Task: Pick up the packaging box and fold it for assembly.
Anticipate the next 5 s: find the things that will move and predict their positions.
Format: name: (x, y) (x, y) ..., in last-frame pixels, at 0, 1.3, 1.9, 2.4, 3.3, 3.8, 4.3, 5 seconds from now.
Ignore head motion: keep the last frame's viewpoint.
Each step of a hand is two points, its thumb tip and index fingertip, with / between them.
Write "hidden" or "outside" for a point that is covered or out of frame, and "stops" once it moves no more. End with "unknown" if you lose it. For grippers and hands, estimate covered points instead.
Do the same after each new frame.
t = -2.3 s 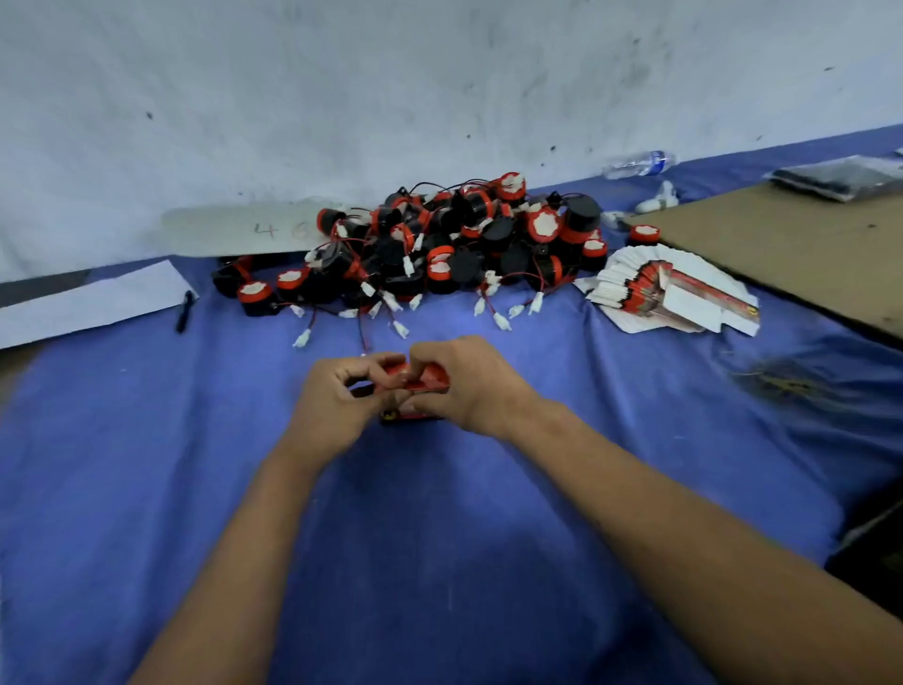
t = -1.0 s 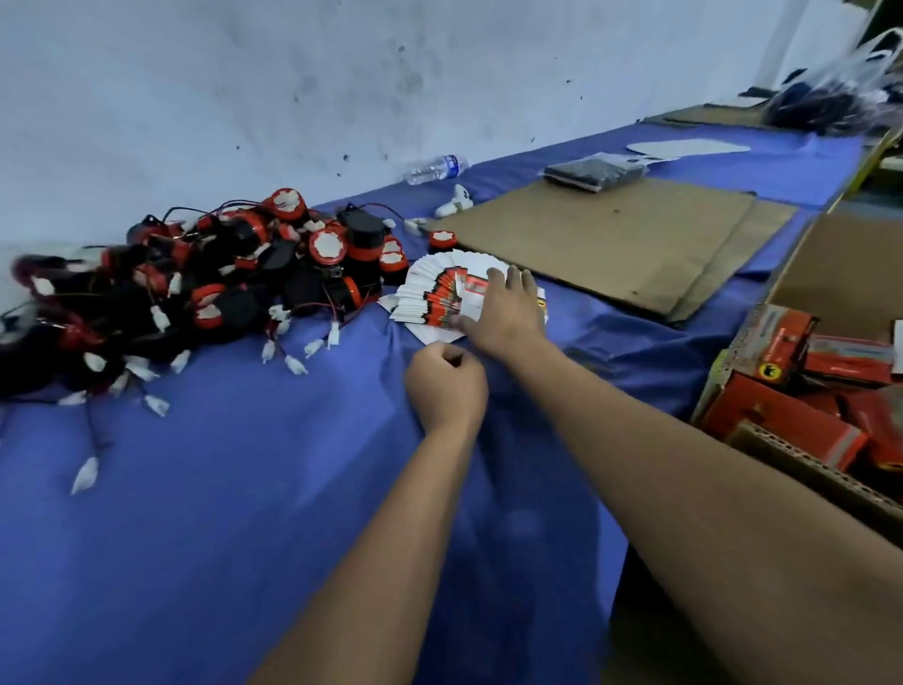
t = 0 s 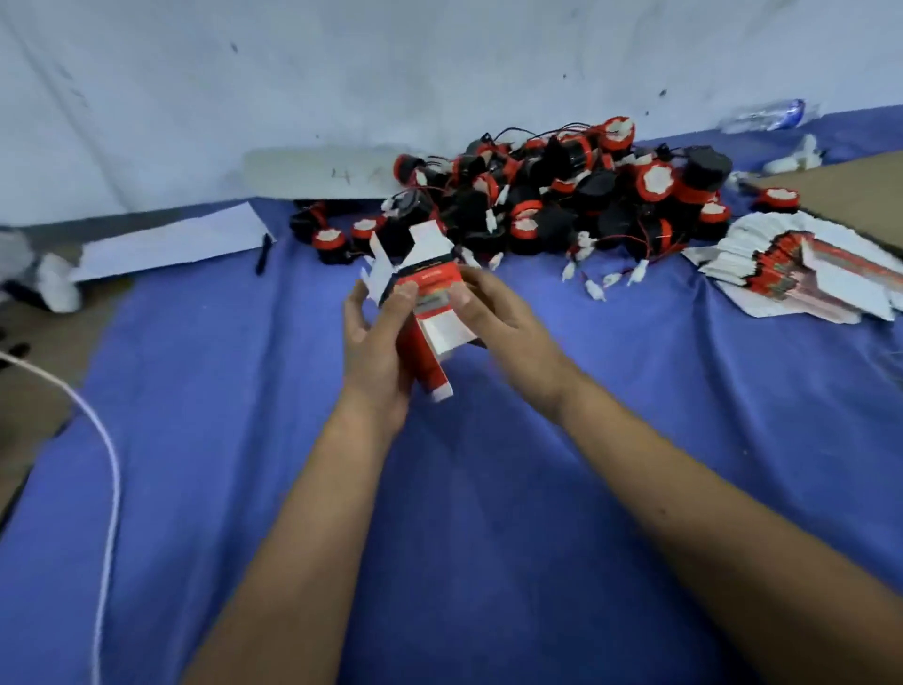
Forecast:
red packaging box: (426, 308) (456, 304) (451, 323) (457, 327) (479, 320) (469, 313) (440, 316) (456, 315)
left hand: (418, 286)/(395, 278) (442, 300)/(410, 264) (424, 317)/(409, 284) (428, 323)/(436, 292) (460, 306)/(470, 263) (447, 308)/(438, 263) (413, 296)/(416, 266) (478, 344)/(427, 268)
right hand: (449, 294)/(437, 281) (487, 300)/(468, 290) (491, 288)/(463, 288) (479, 322)/(457, 285) (480, 315)/(472, 275) (484, 292)/(461, 281) (461, 301)/(440, 291) (461, 315)/(456, 295)

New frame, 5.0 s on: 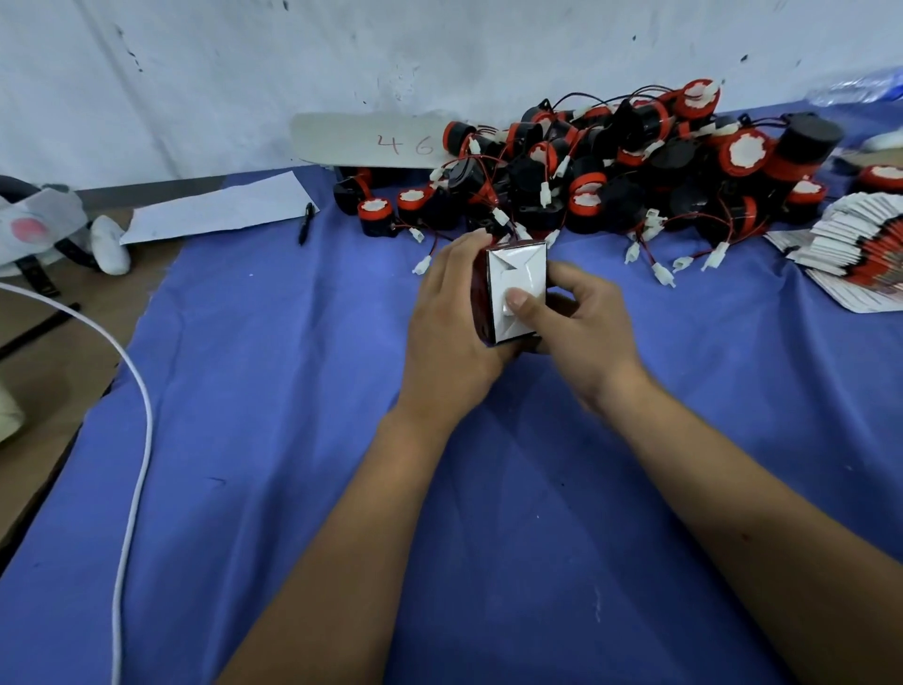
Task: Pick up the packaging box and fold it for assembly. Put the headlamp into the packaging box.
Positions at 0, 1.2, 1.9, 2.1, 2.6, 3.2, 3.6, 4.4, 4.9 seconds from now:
red packaging box: (512, 292) (518, 307) (506, 287) (502, 296) (504, 299) (462, 292) (446, 296) (497, 316) (499, 312)
red and black headlamp: (622, 203) (622, 203) (622, 203) (622, 203) (610, 218) (539, 319) (530, 357) (499, 298) (492, 311)
left hand: (533, 326)/(483, 240) (554, 349)/(501, 247) (485, 301)/(481, 285) (465, 303)/(468, 291) (469, 294)/(467, 287) (427, 289)/(419, 295) (397, 294)/(398, 295) (458, 278)/(458, 319) (479, 295)/(466, 313)
right hand: (517, 293)/(512, 271) (515, 324)/(503, 294) (513, 343)/(501, 345) (565, 233)/(557, 265) (590, 262)/(595, 218) (508, 303)/(579, 338) (536, 379)/(531, 324) (500, 326)/(500, 274) (569, 271)/(589, 262)

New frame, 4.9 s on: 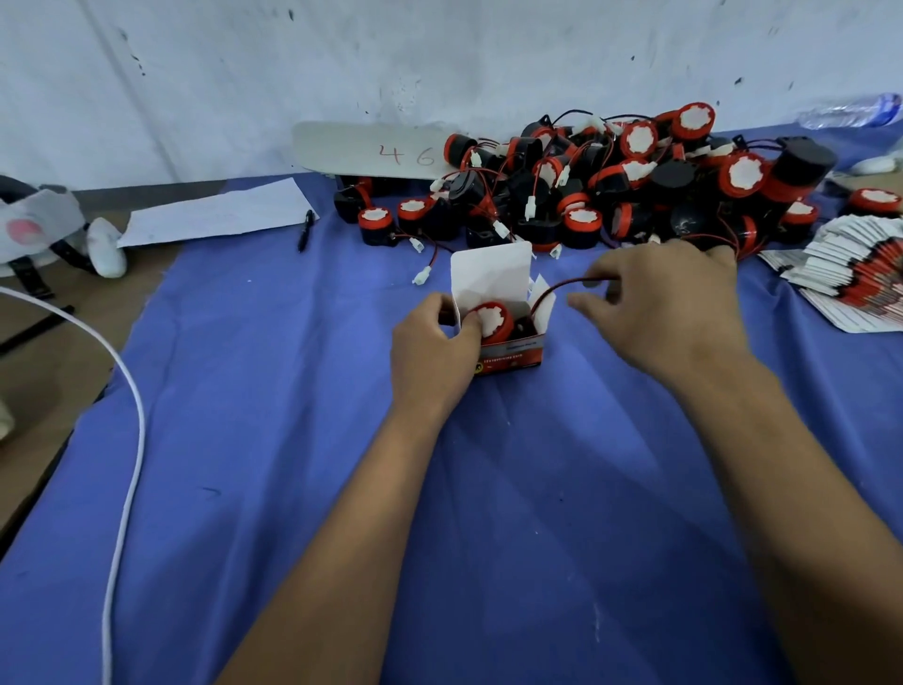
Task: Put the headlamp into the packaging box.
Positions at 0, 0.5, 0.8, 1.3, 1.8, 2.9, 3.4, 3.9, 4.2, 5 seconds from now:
red packaging box: (499, 325) (497, 315) (505, 315) (508, 315) (506, 308) (521, 307) (519, 311) (525, 328) (534, 326) (536, 317)
red and black headlamp: (492, 323) (496, 329) (500, 328) (506, 326) (509, 318) (516, 313) hidden hidden hidden hidden
left hand: (480, 308)/(467, 325) (493, 310)/(470, 319) (492, 320)/(487, 319) (477, 314)/(484, 330) (480, 302)/(478, 340) (526, 308)/(502, 326) (515, 321)/(502, 320) (511, 317)/(505, 318) (519, 312)/(513, 320) (540, 349)/(540, 314)
right hand: (570, 286)/(590, 278) (528, 310)/(545, 334) (507, 306)/(554, 323) (539, 314)/(550, 326) (522, 317)/(539, 318) (544, 287)/(537, 281) (521, 293)/(511, 297) (512, 286)/(505, 292) (522, 301)/(503, 294) (520, 317)/(514, 318)

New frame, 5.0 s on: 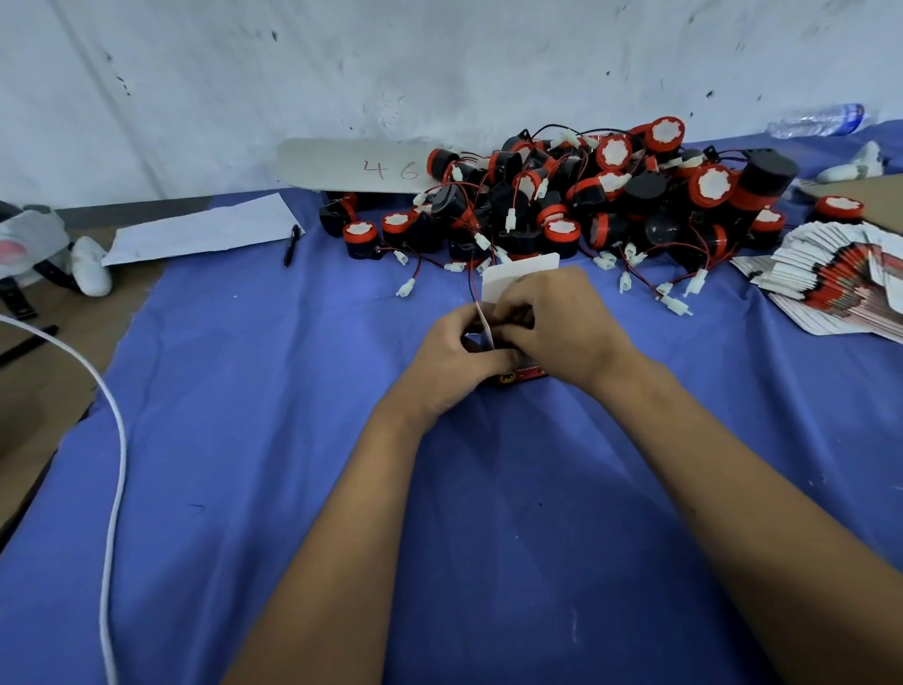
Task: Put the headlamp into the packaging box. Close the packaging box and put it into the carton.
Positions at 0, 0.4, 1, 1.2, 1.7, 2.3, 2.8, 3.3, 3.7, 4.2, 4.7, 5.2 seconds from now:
red packaging box: (514, 328) (512, 316) (528, 335) (525, 336) (495, 356) (498, 362) (492, 359) (490, 358) (496, 361) (492, 356) (490, 349) (515, 358)
left hand: (518, 358)/(518, 324) (515, 373)/(510, 324) (507, 310)/(506, 332) (508, 326)/(503, 314) (465, 346)/(490, 327) (483, 366)/(488, 340) (496, 390)/(475, 319) (477, 356)/(470, 325) (483, 359)/(481, 349) (472, 360)/(474, 349) (490, 379)/(475, 330) (501, 376)/(518, 341)
right hand: (498, 328)/(492, 329) (499, 347)/(503, 363) (571, 281)/(560, 291) (558, 297)/(548, 297) (515, 319)/(488, 323) (497, 361)/(494, 328) (496, 351)/(474, 320) (507, 355)/(473, 326) (510, 358)/(498, 347) (501, 355)/(495, 347) (492, 360)/(493, 356) (519, 375)/(503, 357)

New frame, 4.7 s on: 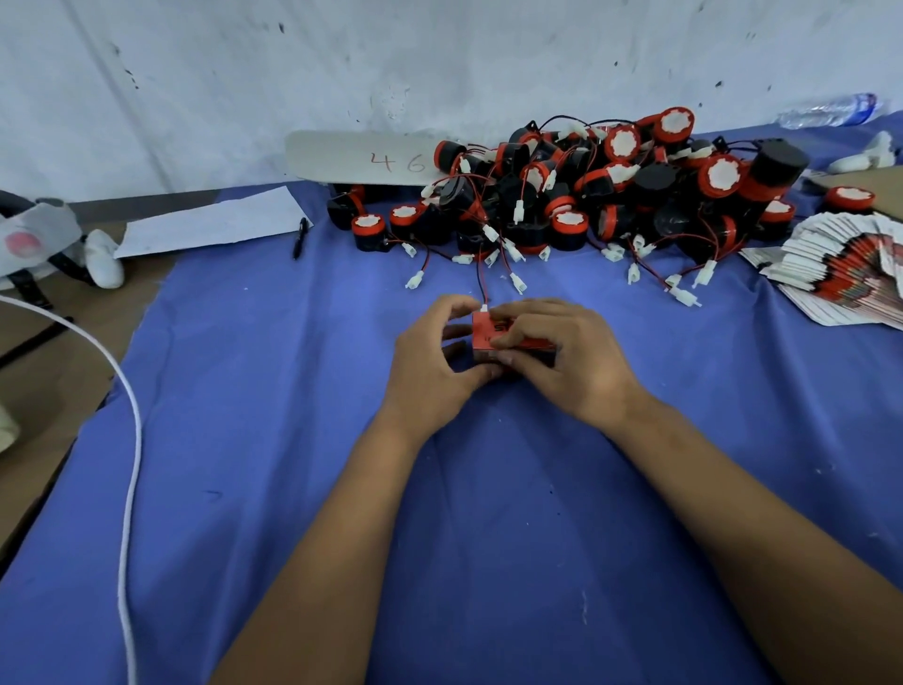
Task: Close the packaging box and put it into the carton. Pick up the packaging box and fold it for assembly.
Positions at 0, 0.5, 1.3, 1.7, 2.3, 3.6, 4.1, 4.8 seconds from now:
red packaging box: (501, 339) (526, 347) outside hidden hidden hidden hidden hidden
red packaging box: outside outside outside outside (731, 253) (516, 327) (483, 317) (508, 329)
left hand: (501, 369)/(485, 320) (511, 365)/(529, 331) outside outside (782, 215)/(847, 269) (500, 286)/(511, 261) (450, 277)/(466, 301) (483, 315)/(483, 252)
right hand: (503, 350)/(503, 346) (530, 364)/(513, 346) unknown

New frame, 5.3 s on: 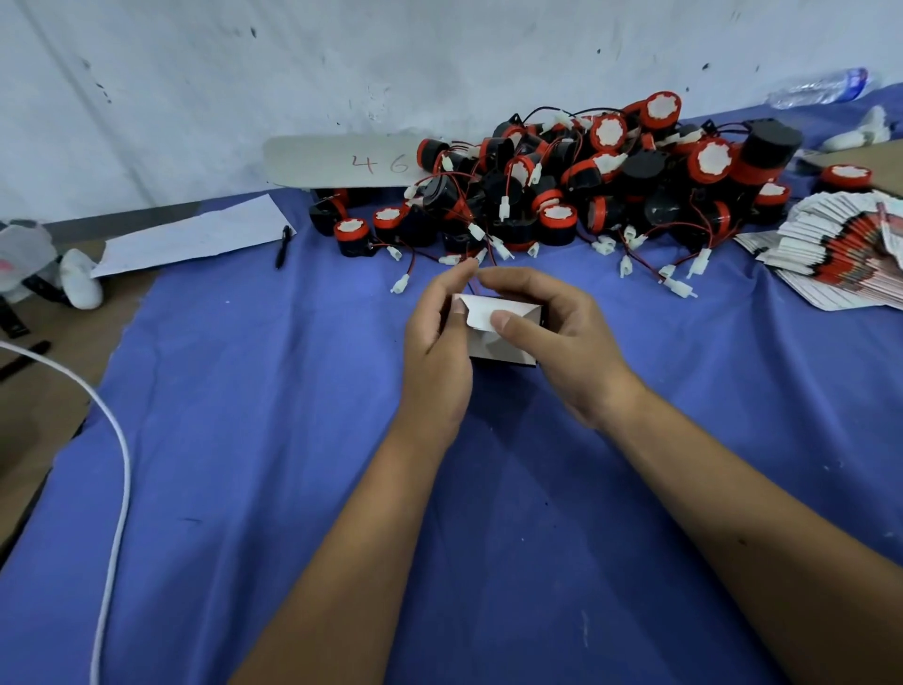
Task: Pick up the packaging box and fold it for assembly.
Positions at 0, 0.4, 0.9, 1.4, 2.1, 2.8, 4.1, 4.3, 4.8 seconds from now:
red packaging box: (498, 329) (493, 322) (506, 320) (493, 310) (496, 310) (516, 310) (479, 295) (485, 305) (484, 306)
left hand: (456, 305)/(472, 263) (454, 302)/(470, 263) (461, 290)/(483, 277) (477, 308)/(479, 261) (520, 340)/(482, 278) (509, 347)/(495, 262) (446, 320)/(456, 304) (451, 335)/(457, 310) (448, 330)/(450, 317)
right hand: (496, 315)/(481, 277) (488, 320)/(476, 287) (517, 276)/(481, 300) (519, 282)/(483, 266) (499, 297)/(485, 262) (516, 303)/(522, 290) (503, 368)/(489, 366) (556, 301)/(519, 281) (513, 257)/(502, 202)

